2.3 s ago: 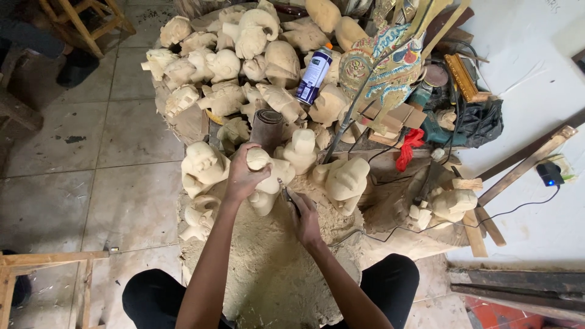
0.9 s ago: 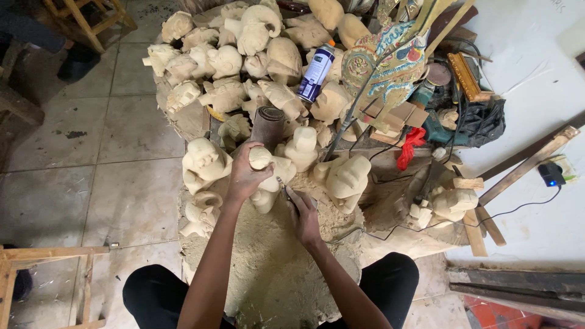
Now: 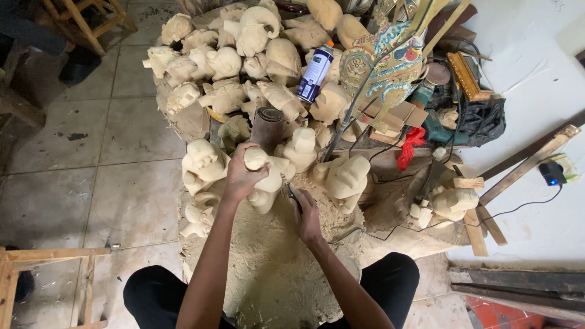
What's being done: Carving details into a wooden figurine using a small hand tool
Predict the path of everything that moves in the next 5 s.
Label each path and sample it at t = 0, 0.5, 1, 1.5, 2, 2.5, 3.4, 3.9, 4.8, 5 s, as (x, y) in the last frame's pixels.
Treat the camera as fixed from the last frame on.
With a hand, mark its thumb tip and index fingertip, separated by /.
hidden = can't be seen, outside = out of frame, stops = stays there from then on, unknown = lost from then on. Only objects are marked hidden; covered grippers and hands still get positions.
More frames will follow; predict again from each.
small corded rotary carving tool: (292, 194) (291, 193) (290, 195) (291, 195) (282, 206) (283, 209) (290, 198) (289, 196) (287, 202) (285, 201)
left hand: (270, 167)/(258, 145) (265, 164)/(253, 142) (266, 170)/(256, 147) (266, 172)/(257, 148) (275, 167)/(260, 145) (286, 164)/(274, 147) (274, 155)/(264, 142) (271, 152)/(261, 142) stops
right hand: (290, 199)/(289, 185) (290, 199)/(289, 185) (288, 200)/(288, 185) (289, 201)/(289, 187) (281, 211)/(278, 198) (281, 213)/(278, 201) (288, 201)/(281, 193) (286, 199)/(280, 193) (286, 206)/(281, 197) (283, 205)/(279, 197)

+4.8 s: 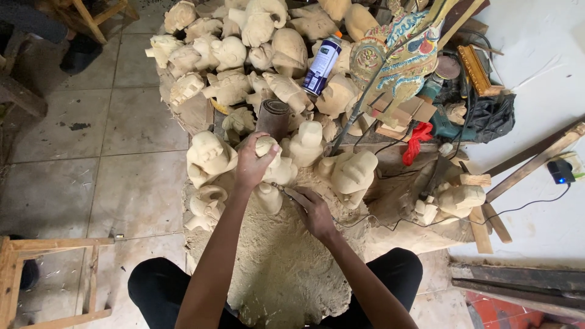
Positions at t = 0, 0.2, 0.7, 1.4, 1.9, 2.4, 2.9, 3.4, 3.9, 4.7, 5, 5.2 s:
small corded rotary carving tool: (292, 197) (291, 197) (296, 199) (297, 200) (293, 194) (292, 193) (291, 194) (294, 191) (293, 195) (291, 191) (290, 189) (291, 185)

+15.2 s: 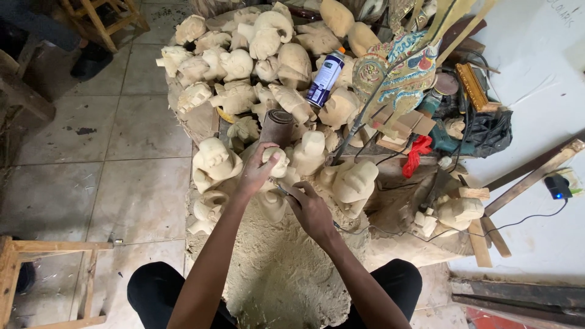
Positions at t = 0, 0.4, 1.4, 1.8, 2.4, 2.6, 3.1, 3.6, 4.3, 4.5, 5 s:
small corded rotary carving tool: (290, 195) (292, 195) (292, 198) (291, 199) (298, 197) (298, 197) (301, 200) (297, 200) (291, 195) stops
right hand: (286, 197)/(285, 192) (287, 198)/(286, 192) (292, 199)/(287, 188) (288, 203)/(288, 200) (296, 202)/(292, 196) (296, 203)/(291, 195) (298, 203)/(295, 199) (295, 203)/(291, 197) (288, 201)/(281, 192) stops

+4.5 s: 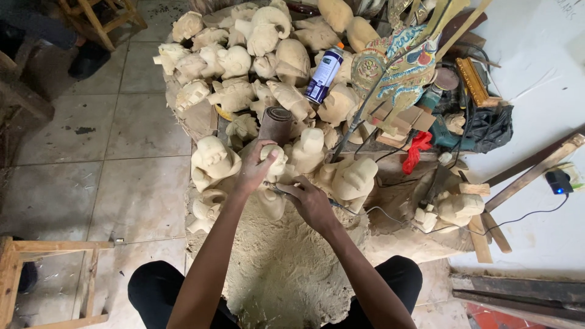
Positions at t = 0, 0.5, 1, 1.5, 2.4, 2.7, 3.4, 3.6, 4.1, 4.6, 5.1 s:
small corded rotary carving tool: (288, 192) (287, 193) (291, 193) (296, 197) (296, 198) (305, 190) (301, 197) (298, 201) (305, 193) (308, 188) (301, 192)
right hand: (284, 196)/(279, 190) (283, 197)/(276, 190) (289, 197)/(283, 191) (292, 202)/(290, 194) (292, 201)/(290, 191) (301, 191)/(301, 182) (298, 200)/(296, 191) (294, 204)/(290, 197) (299, 196)/(300, 186) (304, 189)/(302, 181) (296, 192)/(293, 183)

